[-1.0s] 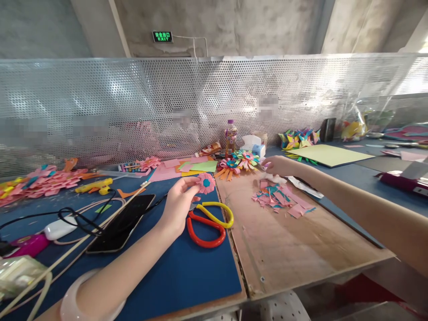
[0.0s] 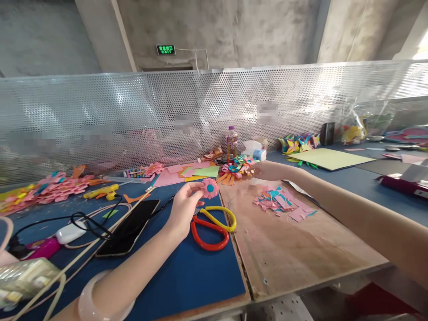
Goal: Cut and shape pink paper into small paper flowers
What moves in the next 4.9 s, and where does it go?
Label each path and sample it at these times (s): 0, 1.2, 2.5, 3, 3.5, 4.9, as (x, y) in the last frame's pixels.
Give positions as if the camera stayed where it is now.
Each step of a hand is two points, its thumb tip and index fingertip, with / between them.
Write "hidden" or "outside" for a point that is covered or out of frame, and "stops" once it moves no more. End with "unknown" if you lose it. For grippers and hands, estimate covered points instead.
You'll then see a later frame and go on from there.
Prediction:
pink paper flower with blue center: (210, 188) (209, 186) (207, 186) (199, 183) (195, 181) (199, 186)
left hand: (205, 190)/(204, 187) (203, 188)/(203, 184) (202, 188)/(202, 183) (195, 184)/(195, 181) (193, 184)/(192, 179) (196, 186)/(192, 176)

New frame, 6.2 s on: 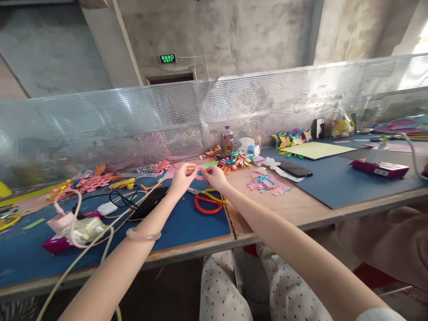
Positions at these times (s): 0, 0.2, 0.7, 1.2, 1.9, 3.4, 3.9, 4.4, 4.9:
pink paper flower with blue center: (199, 172) (200, 172) (199, 171) (201, 172) (201, 173) (202, 174) (201, 172) (210, 183) (214, 189)
left hand: (198, 170)/(196, 167) (198, 170)/(197, 167) (198, 170)/(197, 167) (200, 170)/(199, 169) (201, 171)/(200, 170) (202, 173)/(202, 171) (200, 172)/(198, 170) (209, 186)/(209, 185) (212, 188)/(211, 187)
right hand: (201, 170)/(203, 177) (202, 170)/(204, 177) (202, 170)/(204, 174) (202, 172)/(203, 173) (199, 178)/(201, 179) (200, 179)/(202, 182) (200, 177)/(206, 181) (207, 182)/(215, 181) (214, 186)/(224, 190)

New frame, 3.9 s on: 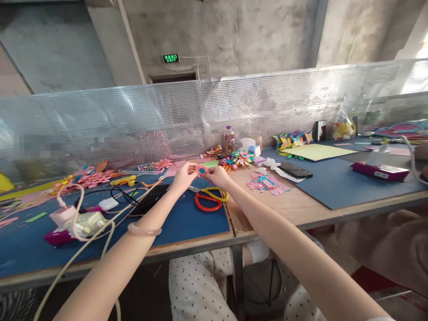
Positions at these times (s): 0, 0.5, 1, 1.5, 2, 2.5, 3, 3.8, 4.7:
pink paper flower with blue center: (202, 170) (210, 181) (214, 187) (215, 187) (212, 182) (212, 175) (214, 174) (192, 168) (195, 180)
scissors with red and yellow handles: (207, 197) (207, 197) (207, 197) (207, 197) (207, 197) (207, 197) (207, 197) (204, 189) (218, 174)
left hand: (200, 170)/(199, 168) (209, 184)/(210, 183) (212, 186)/(212, 185) (214, 185)/(214, 185) (211, 179)/(211, 179) (210, 176)/(211, 177) (212, 177)/(212, 180) (190, 170)/(189, 176) (192, 179)/(190, 179)
right hand: (201, 175)/(206, 179) (208, 180)/(216, 179) (214, 184)/(224, 188) (217, 183)/(222, 185) (219, 180)/(221, 184) (213, 171)/(219, 178) (213, 170)/(216, 174) (215, 196)/(223, 198) (214, 179)/(205, 178)

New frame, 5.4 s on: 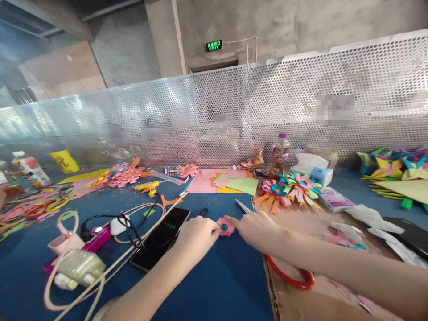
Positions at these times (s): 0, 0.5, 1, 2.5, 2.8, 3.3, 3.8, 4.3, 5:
small pink paper sheet: hidden hidden hidden (294, 260) (294, 260) (298, 275) (307, 296) (303, 281) (305, 279)
left hand: (219, 228)/(222, 234) (218, 228)/(220, 233) (218, 222)/(219, 223) (285, 234)/(299, 240) (320, 274)/(315, 259) (308, 284)/(302, 280) (324, 310)/(314, 306) (313, 275)/(306, 285) (311, 277)/(309, 281)
right hand: (246, 227)/(226, 216) (229, 197)/(225, 198) (223, 186)/(222, 186) (318, 268)/(296, 251) (315, 288)/(293, 260) (321, 283)/(298, 268) (313, 286)/(298, 284) (311, 272)/(302, 274) (311, 267)/(310, 277)

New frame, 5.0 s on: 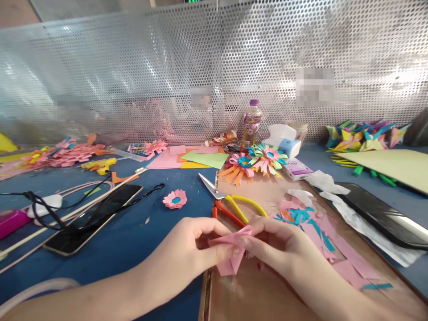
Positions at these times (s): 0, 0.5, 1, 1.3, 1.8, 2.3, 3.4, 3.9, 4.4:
left hand: (237, 247)/(238, 251) (234, 246)/(238, 249) (235, 244)/(239, 249) (238, 244)/(242, 253) (237, 236)/(236, 237) (237, 247)/(239, 250) (236, 233)/(233, 238) (234, 236)/(233, 240) (232, 234)/(231, 242)
right hand: (238, 236)/(239, 247) (240, 234)/(238, 238) (238, 234)/(239, 243) (236, 235)/(241, 248) (229, 257)/(228, 215) (239, 234)/(233, 240) (242, 228)/(244, 245) (237, 232)/(237, 243) (235, 237)/(241, 250)

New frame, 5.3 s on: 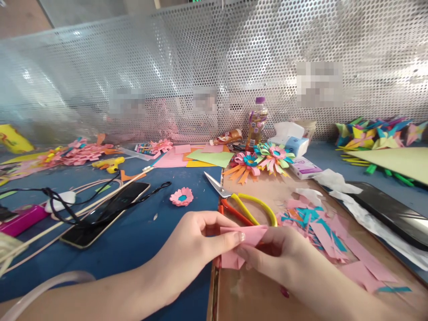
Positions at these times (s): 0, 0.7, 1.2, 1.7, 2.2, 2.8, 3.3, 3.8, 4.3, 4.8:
scissors with red and yellow handles: (234, 204) (234, 204) (234, 204) (234, 204) (234, 204) (234, 204) (234, 204) (234, 204) (235, 212) (228, 196)
small pink paper sheet: (239, 244) (238, 245) (231, 232) (238, 242) (236, 246) (241, 250) (237, 229) (230, 218) (200, 188) (213, 205)
left hand: (244, 232)/(245, 238) (243, 232)/(242, 238) (234, 223)/(235, 226) (240, 232)/(240, 236) (240, 232)/(237, 240) (247, 247)/(245, 246) (240, 244)/(247, 239) (241, 227)/(240, 236) (206, 193)/(203, 196) (215, 207)/(215, 214)
right hand: (232, 251)/(236, 266) (231, 262)/(236, 273) (228, 265)/(233, 270) (229, 261)/(227, 268) (236, 248)/(241, 264) (246, 242)/(256, 265) (256, 229)/(253, 253) (248, 238)/(254, 269) (238, 213)/(243, 219) (226, 201)/(225, 212)

